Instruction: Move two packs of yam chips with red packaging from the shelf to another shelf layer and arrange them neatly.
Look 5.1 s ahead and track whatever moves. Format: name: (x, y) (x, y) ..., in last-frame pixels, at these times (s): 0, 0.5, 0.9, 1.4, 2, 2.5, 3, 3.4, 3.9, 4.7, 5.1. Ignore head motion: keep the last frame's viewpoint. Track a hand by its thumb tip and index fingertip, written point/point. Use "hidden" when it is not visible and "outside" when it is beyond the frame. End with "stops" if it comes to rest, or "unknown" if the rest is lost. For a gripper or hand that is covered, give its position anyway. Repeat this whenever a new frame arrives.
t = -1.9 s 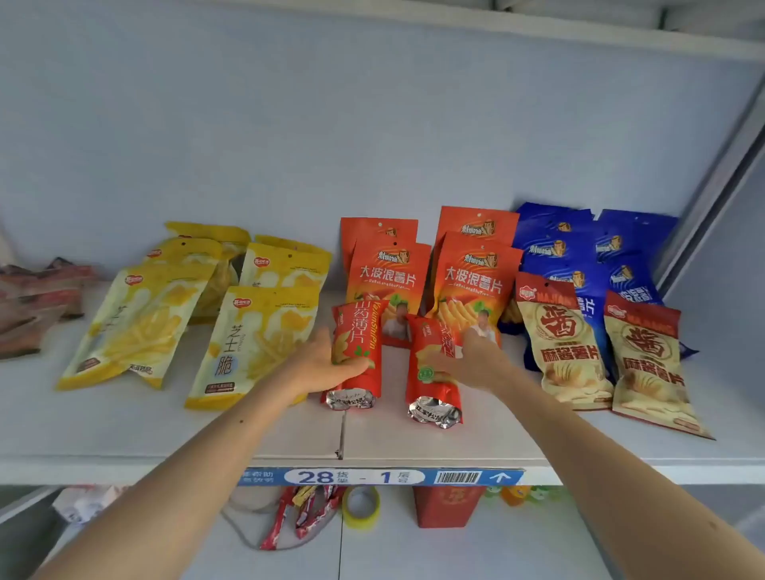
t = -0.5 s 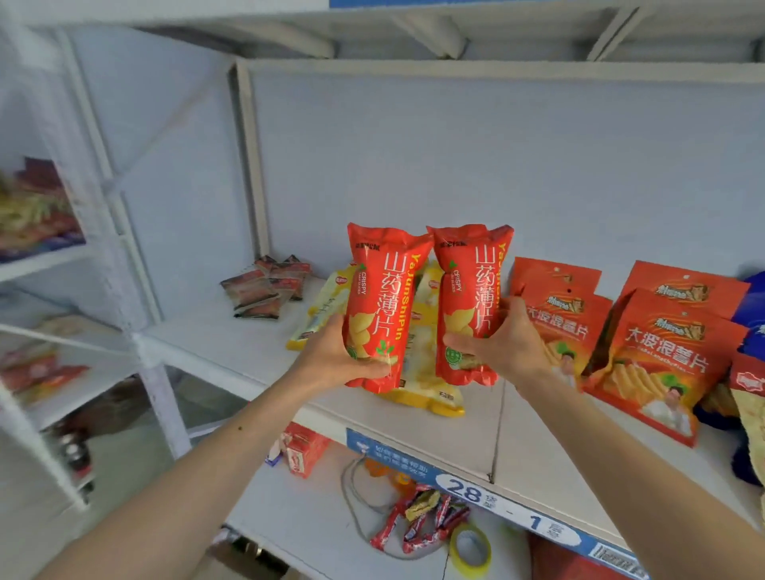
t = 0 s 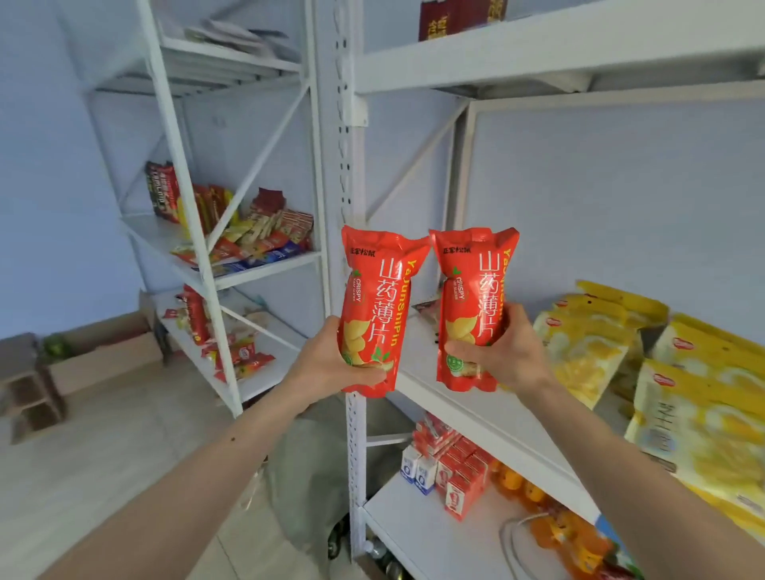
red yam chips pack: (377, 311) (212, 293) (131, 275) (96, 246) (93, 221) (106, 206) (125, 197) (129, 192) (149, 195) (176, 205) (182, 208)
red yam chips pack: (472, 309) (292, 273) (207, 253) (156, 234) (141, 213) (142, 201) (156, 192) (151, 188) (158, 193) (172, 198) (179, 203)
left hand: (390, 374)/(359, 328) (236, 336)/(200, 304) (158, 310)/(121, 287) (113, 275)/(88, 257) (106, 243)/(89, 229) (110, 224)/(101, 214) (129, 212)/(122, 204) (130, 206)/(126, 198) (146, 207)/(148, 198) (167, 218)/(177, 209) (174, 220)/(183, 213)
right hand: (443, 346)/(487, 308) (274, 306)/(310, 274) (194, 281)/(225, 255) (141, 255)/(178, 235) (129, 232)/(161, 217) (133, 216)/(160, 205) (148, 206)/(171, 196) (143, 199)/(167, 191) (151, 203)/(174, 197) (167, 208)/(184, 204) (174, 214)/(191, 210)

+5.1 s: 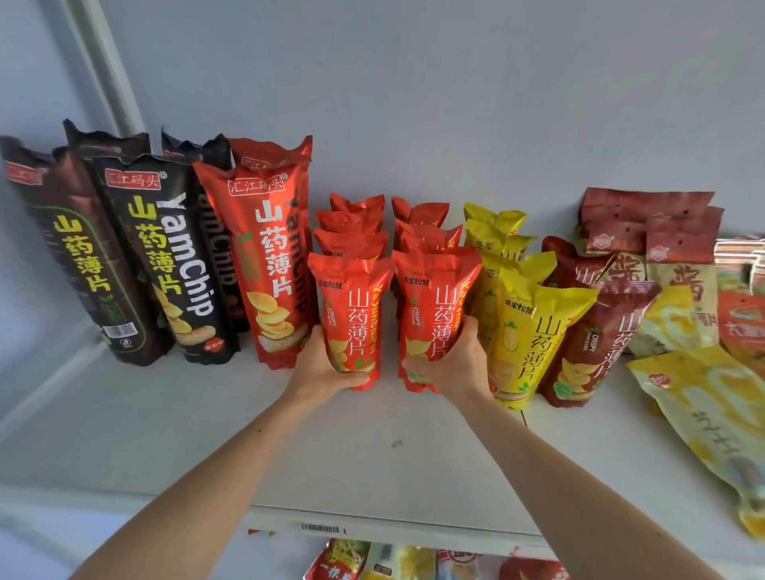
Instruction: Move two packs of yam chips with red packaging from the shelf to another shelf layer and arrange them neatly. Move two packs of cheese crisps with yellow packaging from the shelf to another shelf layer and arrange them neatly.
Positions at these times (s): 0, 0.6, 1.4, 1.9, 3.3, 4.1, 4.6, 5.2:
red yam chips pack: (351, 319) (347, 318) (345, 338) stops
yellow cheese crisps bag: (669, 323) (669, 323) (669, 323) (669, 323) (656, 324) (625, 348) (623, 334) (667, 289)
yellow cheese crisps bag: (714, 421) (714, 421) (714, 421) (714, 421) (764, 439) outside outside outside
left hand: (375, 379)/(339, 331) (367, 384)/(329, 332) (435, 438)/(413, 385) (692, 511)/(645, 438) (729, 378)/(678, 335) (714, 366)/(654, 350) (712, 359)/(688, 351) outside/(719, 316)
right hand: (397, 363)/(451, 323) (394, 369)/(448, 330) (489, 442)/(507, 390) (748, 504)/(755, 453) outside outside outside outside

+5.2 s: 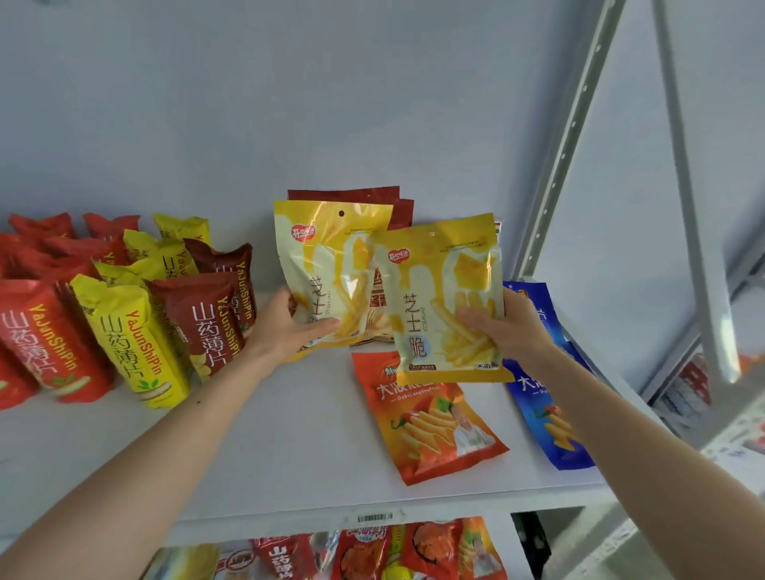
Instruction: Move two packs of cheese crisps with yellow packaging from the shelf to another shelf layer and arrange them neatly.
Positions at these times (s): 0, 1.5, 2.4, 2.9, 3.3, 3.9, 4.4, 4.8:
yellow cheese crisps bag: (329, 275) outside outside outside outside outside outside outside
yellow cheese crisps bag: (442, 301) outside outside outside outside outside outside outside
left hand: (340, 323)/(314, 295) outside outside outside outside outside outside outside
right hand: (459, 309)/(463, 297) outside outside outside outside outside outside outside

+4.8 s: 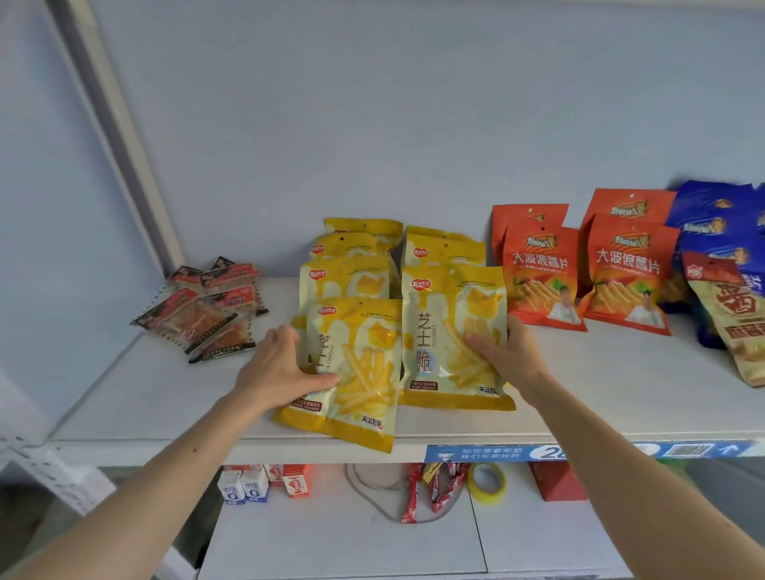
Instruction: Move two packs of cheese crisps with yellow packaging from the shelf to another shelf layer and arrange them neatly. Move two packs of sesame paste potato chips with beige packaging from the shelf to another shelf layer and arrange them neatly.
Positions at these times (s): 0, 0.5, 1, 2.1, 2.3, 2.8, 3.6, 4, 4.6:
yellow cheese crisps bag: (348, 371) (348, 370) (349, 340) stops
beige sesame paste chips bag: (735, 317) (735, 317) (735, 317) (735, 317) (735, 317) (735, 317) (750, 321) (742, 324) (743, 323)
left hand: (339, 379)/(299, 343) (354, 429)/(359, 349) (362, 399)/(360, 322) (438, 366)/(443, 316) (498, 365)/(504, 323) (686, 389)/(661, 353) outside/(722, 326) outside/(723, 312) outside/(716, 316)
right hand: (463, 335)/(480, 321) (431, 356)/(460, 332) (427, 358)/(466, 314) (529, 358)/(547, 356) (595, 378)/(614, 362) outside outside outside outside

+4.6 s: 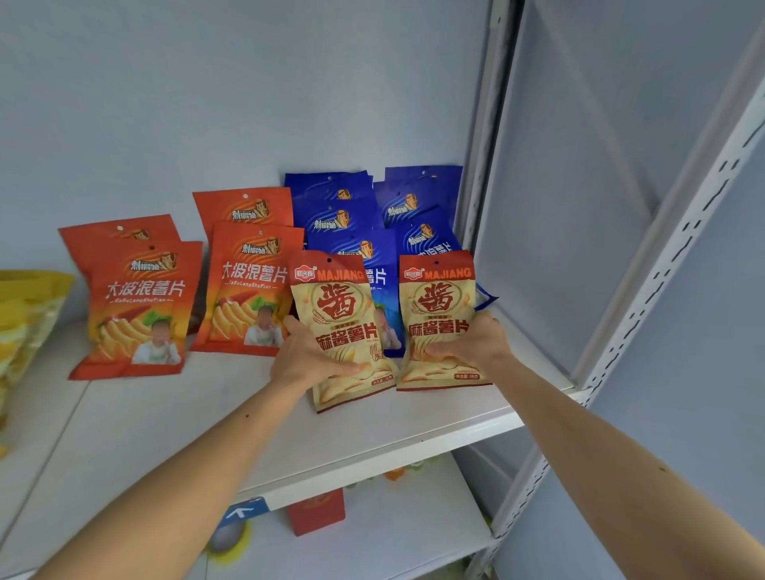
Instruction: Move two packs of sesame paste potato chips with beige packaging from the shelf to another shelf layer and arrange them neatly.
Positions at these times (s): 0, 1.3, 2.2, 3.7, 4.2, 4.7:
beige sesame paste chips bag: (342, 329) outside hidden hidden hidden hidden
beige sesame paste chips bag: (440, 321) (91, 301) outside hidden hidden hidden
left hand: (366, 367)/(311, 326) outside unknown
right hand: (418, 346)/(454, 325) (73, 337)/(91, 311) unknown

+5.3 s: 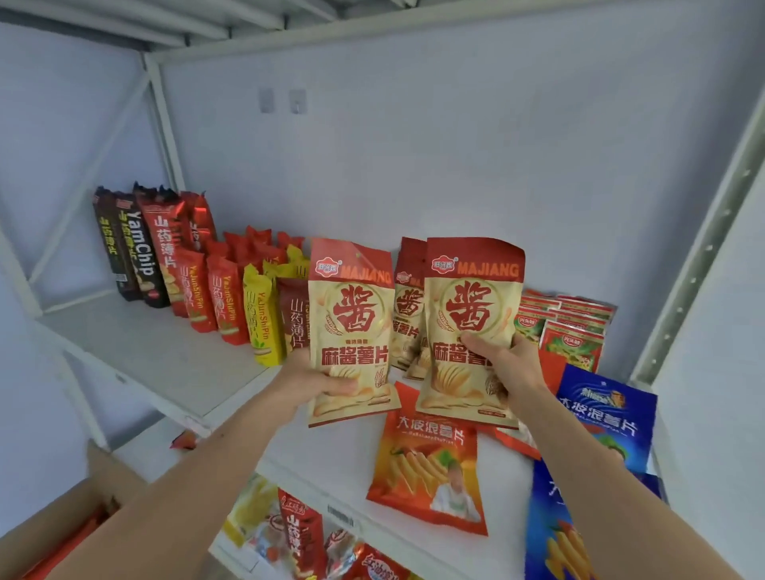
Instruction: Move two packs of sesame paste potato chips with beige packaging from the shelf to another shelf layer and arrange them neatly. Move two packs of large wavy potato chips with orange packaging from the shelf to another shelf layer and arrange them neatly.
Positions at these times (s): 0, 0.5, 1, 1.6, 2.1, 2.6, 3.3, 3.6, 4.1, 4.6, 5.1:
beige sesame paste chips bag: (351, 331) (379, 330) stops
beige sesame paste chips bag: (471, 330) (447, 331) (442, 336) stops
orange wavy potato chips bag: (430, 460) (430, 460) (430, 460) (430, 460) (430, 460) (430, 460) (425, 473) (416, 476) (423, 355) (441, 333) (444, 330)
orange wavy potato chips bag: (544, 389) (544, 389) (544, 389) (544, 389) (544, 389) (544, 389) (544, 389) (544, 389) (515, 394) (522, 407) (529, 394)
left hand: (359, 396)/(350, 359) (371, 368)/(370, 345) (373, 365)/(369, 341) (378, 360)/(372, 306) (380, 355)/(391, 310) (406, 412)/(393, 379) (412, 486)/(397, 458) (400, 498)/(395, 471) (403, 376)/(405, 360) (428, 345)/(428, 337) (433, 342)/(430, 336)
right hand: (460, 337)/(474, 333) (438, 333)/(455, 336) (430, 339)/(450, 345) (432, 342)/(478, 342) (454, 345)/(495, 349) (467, 403)/(489, 421) (459, 469)/(471, 496) (464, 472)/(470, 503) (512, 410)/(534, 429) (494, 389)/(545, 410) (509, 384)/(548, 388)

